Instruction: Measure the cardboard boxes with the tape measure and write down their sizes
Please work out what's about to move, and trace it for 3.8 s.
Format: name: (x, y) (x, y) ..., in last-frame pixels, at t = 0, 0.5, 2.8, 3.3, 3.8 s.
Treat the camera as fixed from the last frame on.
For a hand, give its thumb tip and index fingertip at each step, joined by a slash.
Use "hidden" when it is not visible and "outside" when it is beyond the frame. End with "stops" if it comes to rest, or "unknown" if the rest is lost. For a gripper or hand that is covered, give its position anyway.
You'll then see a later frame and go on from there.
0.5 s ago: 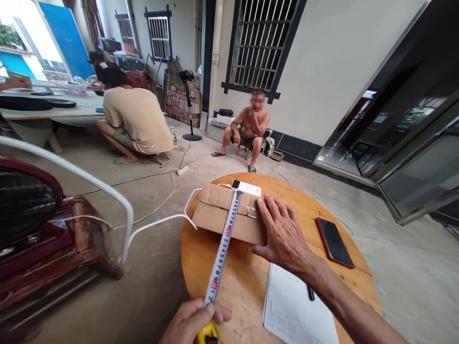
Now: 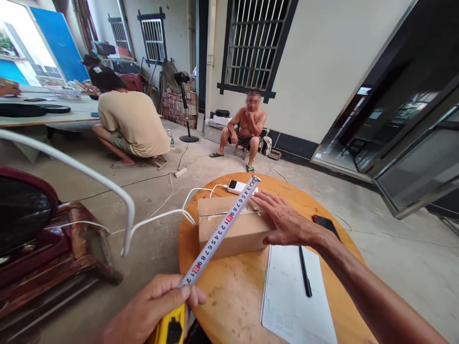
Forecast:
yellow tape measure: (171, 325) (149, 285) hidden outside outside
brown cardboard box: (233, 226) (235, 227) (230, 246) (236, 241) (238, 240)
left hand: (195, 281)/(196, 297) (198, 249)/(192, 267) unknown
right hand: (267, 241)/(252, 198) (266, 222)/(266, 203) (262, 223)/(257, 218) (271, 236)/(275, 221) (271, 232)/(272, 218)

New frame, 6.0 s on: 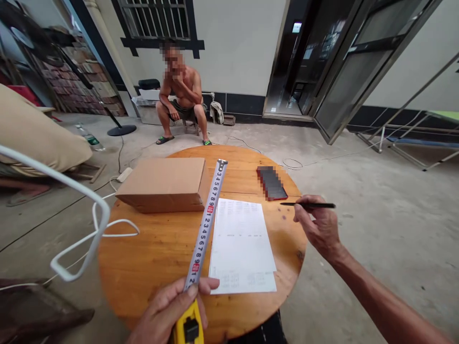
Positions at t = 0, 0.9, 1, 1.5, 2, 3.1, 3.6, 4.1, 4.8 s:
black pen: (308, 204) (276, 205) (276, 205) (272, 207) stops
right hand: (293, 207)/(292, 206) (265, 209)/(262, 212) (264, 209)/(261, 211) stops

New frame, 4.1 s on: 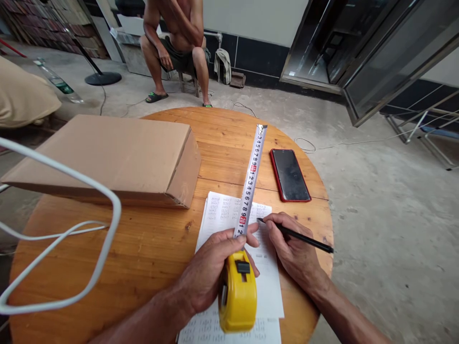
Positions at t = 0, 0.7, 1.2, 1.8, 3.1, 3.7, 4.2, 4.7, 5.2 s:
black pen: (296, 235) (301, 237) (297, 235) (297, 236) (302, 236) (299, 234) (300, 236) (305, 236) (304, 236)

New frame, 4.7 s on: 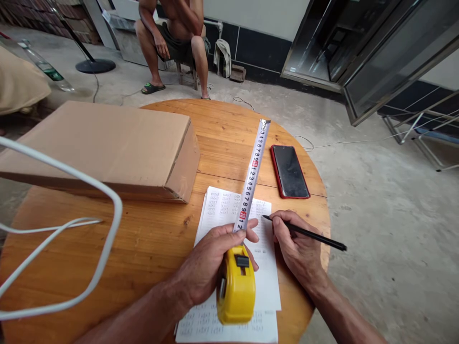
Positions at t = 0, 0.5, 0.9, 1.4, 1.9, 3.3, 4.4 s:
yellow tape measure: (237, 284) (237, 283) (237, 283) (236, 283) (237, 282) (236, 283) outside
black pen: (304, 232) (303, 232) (302, 231) (303, 233) (311, 233) (315, 233) (254, 227)
left hand: (245, 231)/(253, 241) (246, 230)/(254, 240) (246, 231)/(254, 240) (246, 231)/(253, 240) (246, 231)/(254, 240) (246, 231)/(254, 239) outside
right hand: (276, 220)/(271, 221) (275, 220)/(271, 221) (275, 220)/(270, 220) (275, 221)/(269, 220) (281, 220)/(276, 220) (286, 215)/(281, 210) (277, 220)/(263, 205)

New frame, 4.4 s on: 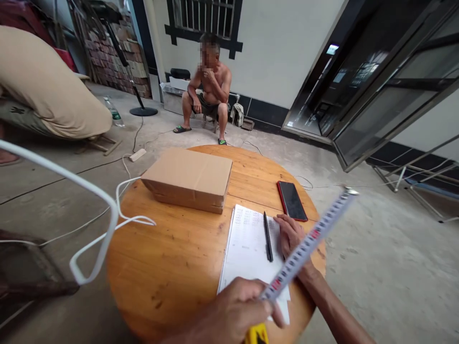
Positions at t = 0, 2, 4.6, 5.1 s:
yellow tape measure: (257, 334) hidden outside outside
brown cardboard box: (189, 179) (189, 180) (168, 240) (180, 237)
right hand: (284, 232)/(273, 220) (197, 171)/(210, 152) (211, 258)/(190, 246) (241, 234)/(243, 207)

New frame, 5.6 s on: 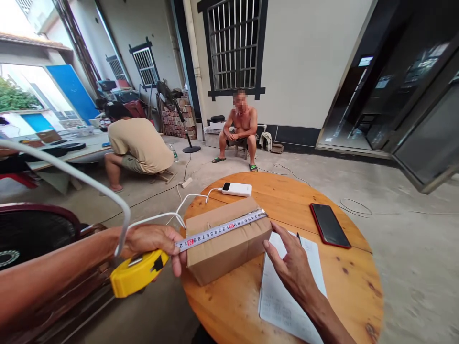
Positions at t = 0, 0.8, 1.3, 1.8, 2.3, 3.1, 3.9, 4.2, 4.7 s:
yellow tape measure: (139, 271) (128, 338) (195, 299) (210, 292) (217, 289) (189, 320) outside (238, 341) (263, 312)
brown cardboard box: (227, 240) (224, 219) (227, 208) (228, 202) (228, 202) (222, 219) (223, 206) stops
black pen: (299, 241) (299, 241) (299, 241) (299, 241) (299, 241) (299, 241) (299, 241) (319, 256) (359, 270)
left hand: (183, 253)/(186, 262) (165, 289)/(173, 302) (200, 262)/(208, 266) (212, 255)/(218, 259) (216, 254)/(222, 257) (196, 277)/(203, 281) (230, 305)/(233, 307) (250, 291)/(254, 297) (269, 271)/(272, 277)
right hand: (270, 242)/(271, 223) (239, 222)/(237, 212) (234, 187)/(234, 189) (234, 180)/(241, 189) (234, 179)/(239, 187) (232, 218)/(233, 200) (314, 262)/(301, 259) (324, 263)/(313, 259) (358, 274)/(348, 264)

